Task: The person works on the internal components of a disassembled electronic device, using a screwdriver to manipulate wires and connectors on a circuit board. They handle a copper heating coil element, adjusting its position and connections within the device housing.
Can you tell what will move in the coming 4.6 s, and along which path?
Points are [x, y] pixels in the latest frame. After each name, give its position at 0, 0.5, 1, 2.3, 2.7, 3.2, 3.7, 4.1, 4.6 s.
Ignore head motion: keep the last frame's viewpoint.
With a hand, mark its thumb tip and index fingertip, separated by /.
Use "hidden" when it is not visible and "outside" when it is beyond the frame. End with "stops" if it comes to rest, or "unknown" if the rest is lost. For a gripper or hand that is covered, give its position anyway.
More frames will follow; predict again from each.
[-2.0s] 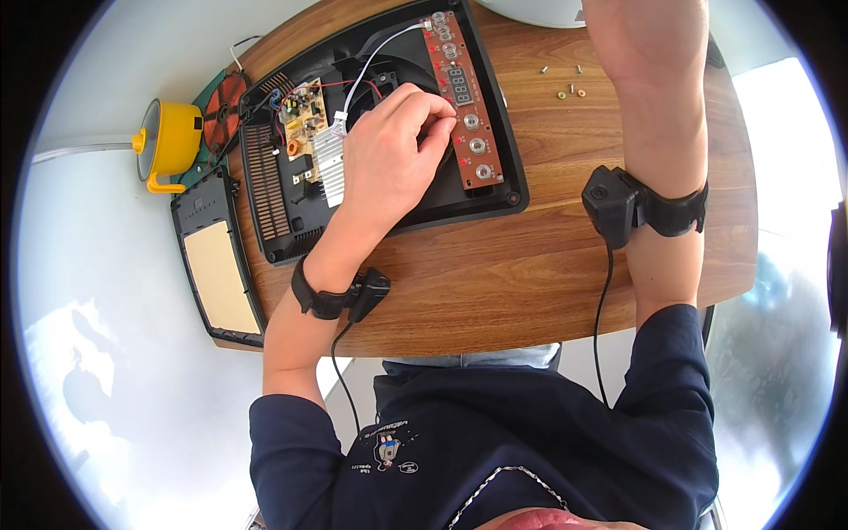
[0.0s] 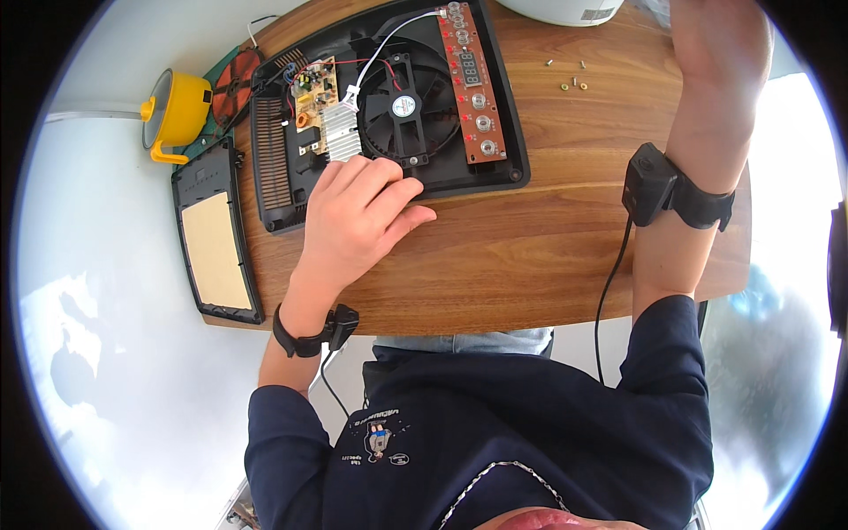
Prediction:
left hand: [426, 215]/[412, 190] [423, 197]/[414, 189] [428, 193]/[423, 176] [443, 208]/[445, 195] [358, 150]/[351, 143] [361, 144]/[354, 140] [334, 131]/[330, 128] [316, 67]/[315, 66] [359, 81]/[344, 85]

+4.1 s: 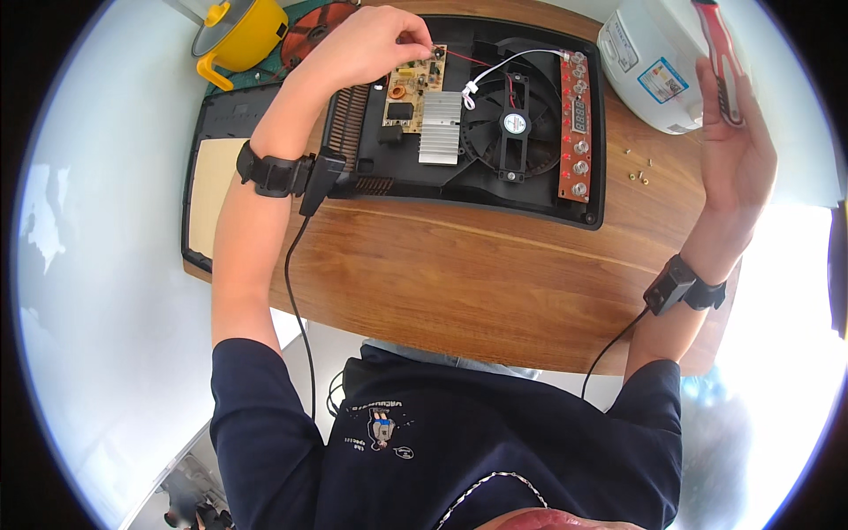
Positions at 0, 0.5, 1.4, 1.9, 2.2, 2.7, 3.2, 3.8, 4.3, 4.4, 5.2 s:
red and white screwdriver: [712, 20] [671, 22] [628, 19] [620, 22] [614, 22] [606, 23] [611, 28] [604, 32] [606, 24] [607, 27] [597, 29]
white ribbon cable with connector: [509, 58] [512, 58] [491, 28] [497, 29] [494, 29] [495, 41] [499, 47] [520, 52] [501, 49] [478, 40] [478, 40]
left hand: [429, 52]/[424, 49] [465, 87]/[446, 82] outside/[438, 1] [425, 16]/[429, 11] [424, 18]/[430, 13] [420, 34]/[426, 31] [426, 34]/[435, 32] [430, 34]/[433, 34] [422, 35]/[420, 25] [404, 47]/[399, 35] [390, 24]/[385, 17]
right hand: [750, 85]/[725, 60] [712, 75]/[654, 35] [686, 73]/[648, 55] [685, 74]/[644, 50] [679, 73]/[640, 51] [674, 73]/[636, 52] [668, 74]/[637, 56] [659, 71]/[628, 57] [664, 73]/[635, 54] [664, 71]/[633, 51] [662, 71]/[627, 51]

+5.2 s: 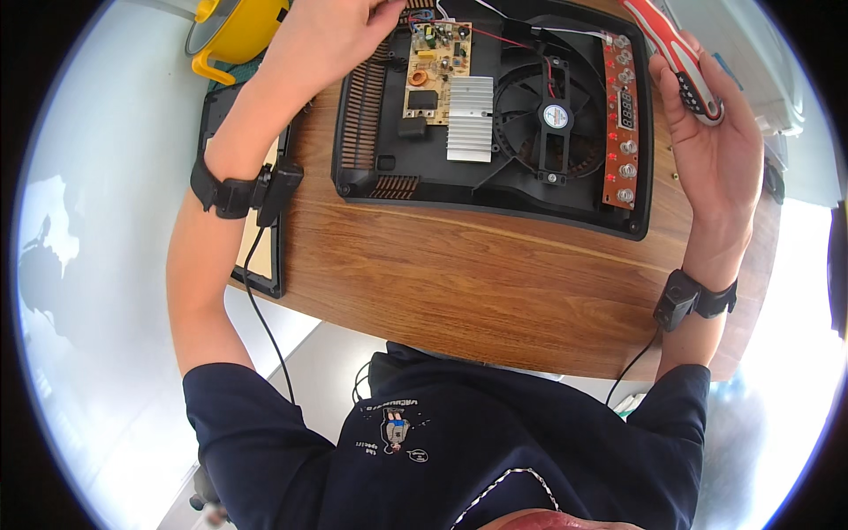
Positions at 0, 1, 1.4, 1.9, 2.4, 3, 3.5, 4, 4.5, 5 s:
red and white screwdriver: [644, 13] [641, 10] [638, 10] [631, 14] [632, 19] [630, 22] [633, 30] [631, 33] stops
red and black fan wire: [504, 38] [529, 6] [500, 4] [498, 6] [511, 12] [520, 17] [541, 34] stops
left hand: [403, 3]/outside outside outside outside [427, 10]/[426, 7] [427, 12]/[424, 7] [434, 11]/[431, 4] [431, 12]/[429, 4] [431, 6]/outside [428, 1]/outside
right hand: [718, 71]/[676, 41] [715, 68]/[675, 41] [714, 69]/[674, 41] [706, 67]/[667, 43] [702, 65]/[664, 41] [698, 65]/[660, 41] [695, 66]/[658, 43] [691, 66]/[654, 44] [683, 61]/[653, 44] [682, 63]/[647, 42]

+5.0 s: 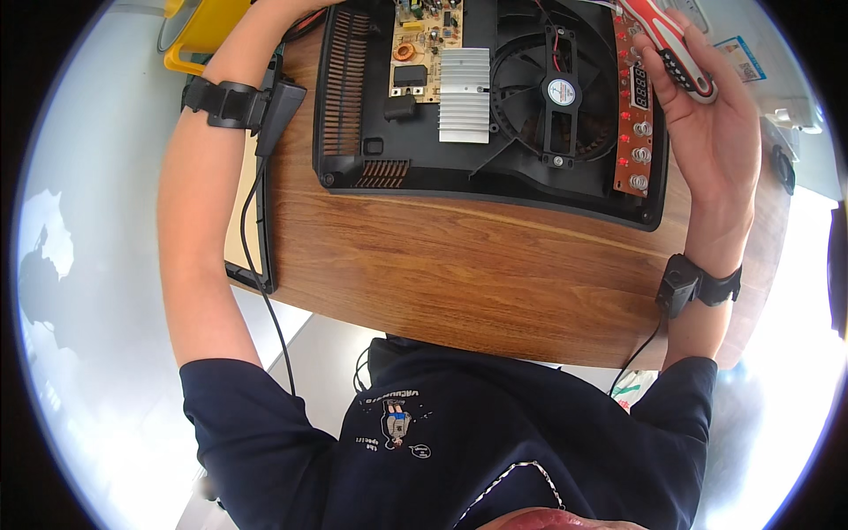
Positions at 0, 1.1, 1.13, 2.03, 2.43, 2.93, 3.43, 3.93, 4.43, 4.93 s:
red and white screwdriver: [639, 8] outside outside outside outside [680, 0] [671, 2] outside outside outside
round copper heating coil: [307, 19] [307, 19] [307, 19] [307, 19] [307, 19] [307, 19] [307, 19] outside outside outside
red and black fan wire: [541, 7] outside outside outside outside stops
right hand: [701, 40]/[659, 14] [696, 33]/[656, 16] [696, 33]/[657, 16] [734, 39]/[702, 12] [764, 60]/[732, 19] [773, 63]/[733, 18] [759, 53]/[720, 18] [753, 49]/[711, 15] [741, 42]/[701, 12] [744, 44]/[705, 13]

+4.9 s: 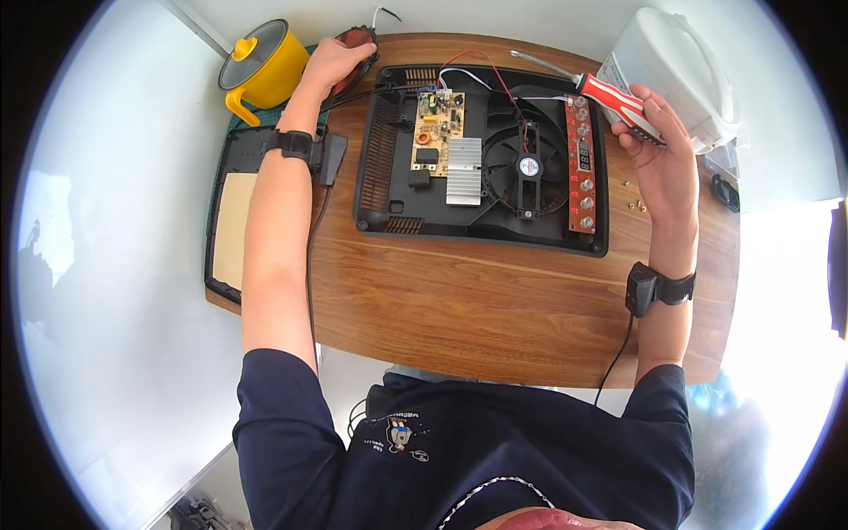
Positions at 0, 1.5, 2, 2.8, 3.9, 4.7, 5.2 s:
red and white screwdriver: [591, 87] [637, 163] [638, 162] [549, 155] [524, 163] stops
round copper heating coil: [348, 58] [418, 50] [409, 47] [394, 44] [398, 105] [369, 55] [317, 77]
left hand: [374, 48]/[352, 60] [297, 34]/[353, 10] [284, 38]/[343, 6] [275, 42]/[326, 0] [436, 40]/[462, 58] [347, 27]/[371, 21] [282, 24]/[306, 9]
right hand: [654, 103]/[630, 89] [657, 190]/[656, 173] [646, 193]/[658, 175] [552, 199]/[564, 175] [465, 74]/[436, 15] [462, 8]/outside outside

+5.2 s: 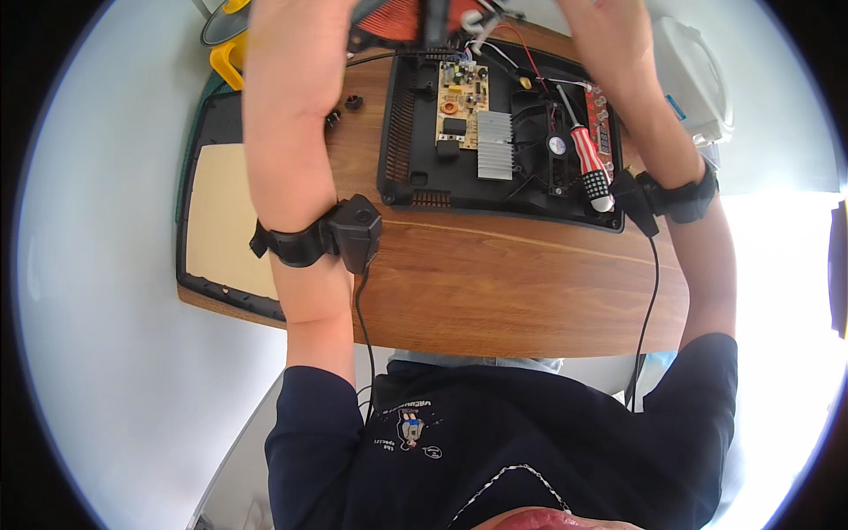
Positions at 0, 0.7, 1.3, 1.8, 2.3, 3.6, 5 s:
round copper heating coil: [417, 11] [196, 37] outside outside outside [574, 28] [568, 49]
small round black sensor cap: [354, 102] [349, 103] [369, 27] outside [634, 5] [648, 8] [623, 35]
left hand: outside [148, 8]/outside outside outside [515, 3]/outside [527, 53]/[596, 31] outside
right hand: outside [365, 110]/[356, 100] [417, 58]/[422, 31] [533, 40]/[566, 6] [543, 33]/[571, 15] [583, 62]/[586, 28] [620, 76]/[593, 48]

